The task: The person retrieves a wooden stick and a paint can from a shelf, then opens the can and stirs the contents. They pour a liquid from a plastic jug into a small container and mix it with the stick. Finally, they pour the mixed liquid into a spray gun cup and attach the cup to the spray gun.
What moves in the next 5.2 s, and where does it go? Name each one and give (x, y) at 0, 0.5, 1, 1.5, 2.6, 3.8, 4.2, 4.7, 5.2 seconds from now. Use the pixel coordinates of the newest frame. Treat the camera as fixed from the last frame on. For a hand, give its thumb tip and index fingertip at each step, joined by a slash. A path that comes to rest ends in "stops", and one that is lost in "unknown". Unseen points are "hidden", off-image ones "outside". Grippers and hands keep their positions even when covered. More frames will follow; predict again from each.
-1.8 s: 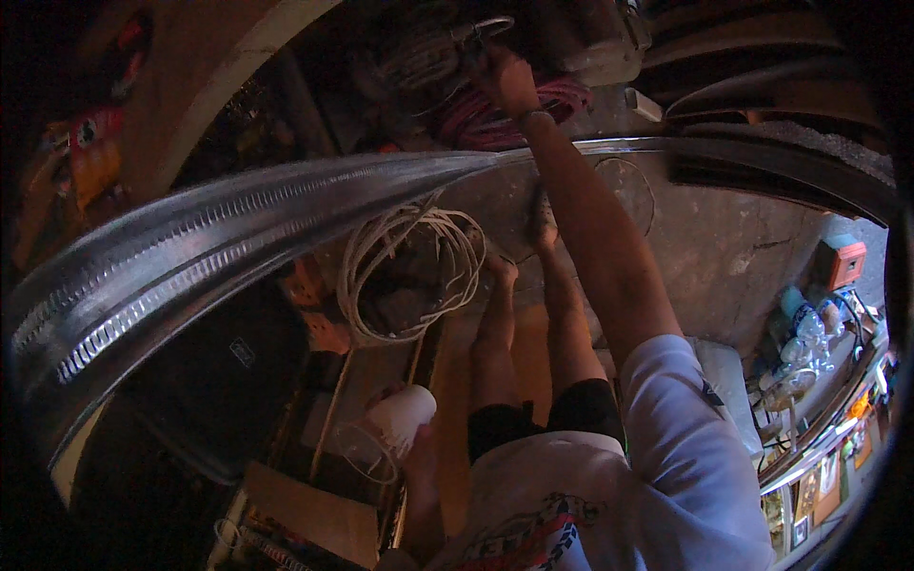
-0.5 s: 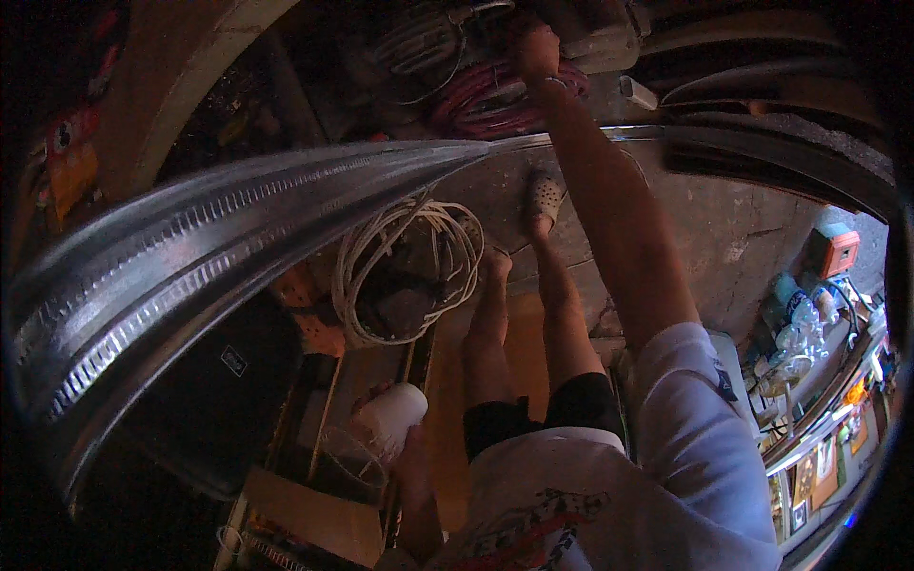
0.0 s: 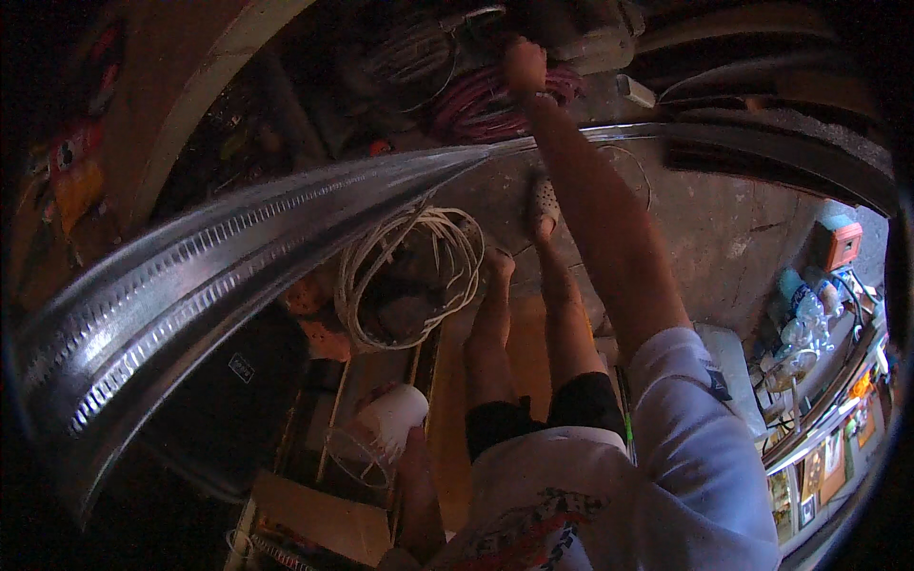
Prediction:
clear plastic cup of white paint: (380, 431) (380, 430) (376, 432) (365, 445) (387, 460) (473, 421) (501, 356) (507, 348) (488, 544)
coiled red air hose: (504, 100) (504, 100) (504, 100) (511, 103) (648, 162) (606, 259) stops
metal spray gun with cup: hidden hidden hidden hidden (536, 121) (611, 177) (599, 178) (610, 179) (820, 480)
left hand: (405, 427)/(396, 418) (395, 437)/(383, 431) (402, 435)/(381, 426) (416, 443)/(383, 435) (445, 466)/(365, 410) (524, 437)/(454, 351) (529, 373)/(482, 305) (531, 358)/(496, 299) (544, 524)/(535, 518)
right hand: (499, 52)/(502, 43) (476, 81)/(488, 79) (521, 83)/(523, 103) (532, 62)/(519, 66) (667, 178)/(643, 141) (624, 273)/(630, 279) (582, 197)/(598, 199) (586, 196)/(584, 196) (801, 458)/(797, 456)

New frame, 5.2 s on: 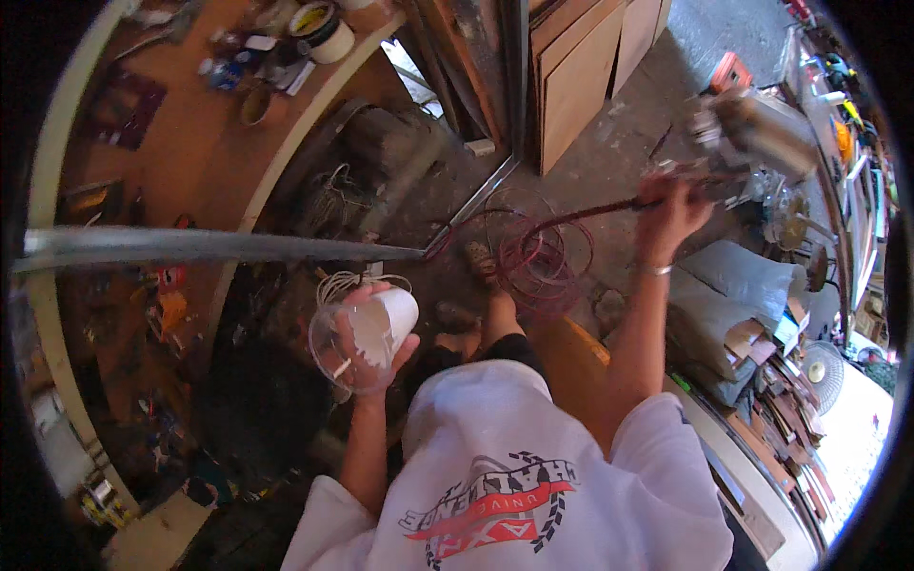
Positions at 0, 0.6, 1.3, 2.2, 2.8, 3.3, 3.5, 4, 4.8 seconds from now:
clear plastic cup of white paint: (364, 335) (341, 378) (311, 354) (232, 302) (219, 300) (214, 293) (207, 291) (190, 274) (201, 266)
metal spray gun with cup: (731, 154) (647, 210) (499, 299) (406, 227) (380, 259) (368, 262) (366, 262) (371, 268) (365, 257)
left hand: (418, 337)/(362, 287) (414, 363)/(346, 316) (373, 358)/(317, 298) (296, 316)/(216, 270) (274, 327)/(194, 276) (255, 338)/(187, 267) (235, 340)/(183, 260) (199, 307)/(183, 238) (211, 319)/(177, 233)

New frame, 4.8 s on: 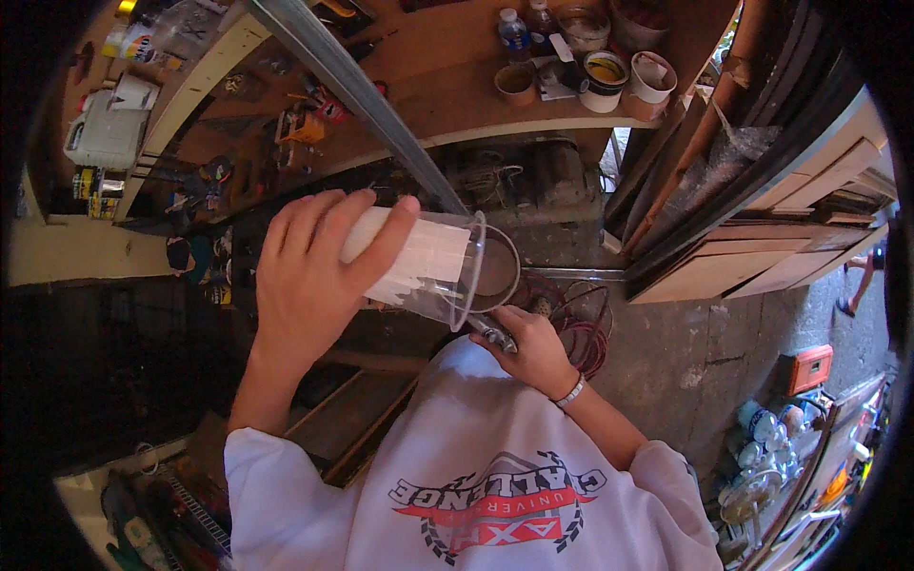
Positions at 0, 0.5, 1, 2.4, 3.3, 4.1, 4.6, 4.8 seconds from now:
clear plastic cup of white paint: (417, 264) (417, 273) (335, 219) (317, 112) hidden hidden hidden hidden
metal spray gun with cup: (488, 293) (511, 293) (527, 276) (637, 306) (629, 366) (760, 474) (820, 425) (817, 412)
round metal spray cup lid: hidden hidden hidden hidden hidden (539, 49) (783, 346) (850, 429)
left hand: (365, 261)/(409, 203) (448, 302)/(395, 231) (377, 225)/(331, 215) (556, 146)/(551, 122) (586, 38)/(585, 20) (548, 52)/(533, 40) (791, 317)/(794, 329) (842, 442)/(863, 414)
right hand: (478, 340)/(487, 314) (485, 339)/(494, 318) (490, 314)/(499, 292) (576, 305)/(583, 304) (578, 348)/(612, 338) (732, 444)/(735, 435) (797, 414)/(804, 413) (799, 414)/(807, 411)

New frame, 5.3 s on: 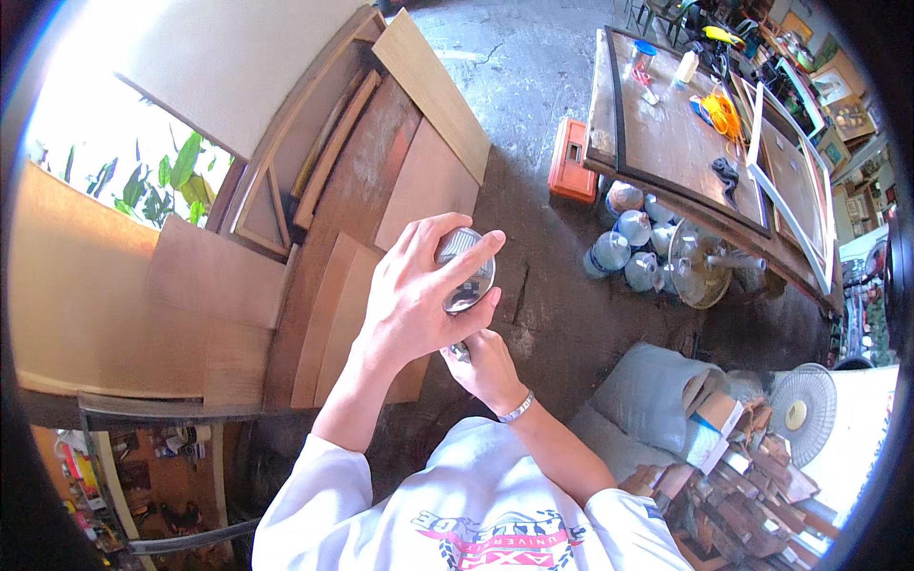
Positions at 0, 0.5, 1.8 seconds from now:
metal spray gun with cup: (460, 307) (463, 149) outside
round metal spray cup lid: (464, 268) (466, 80) hidden
left hand: (486, 290)/(496, 242) (483, 102)/(476, 69) (485, 107)/(483, 120)
right hand: (441, 344)/(448, 332) (452, 176)/(453, 155) outside

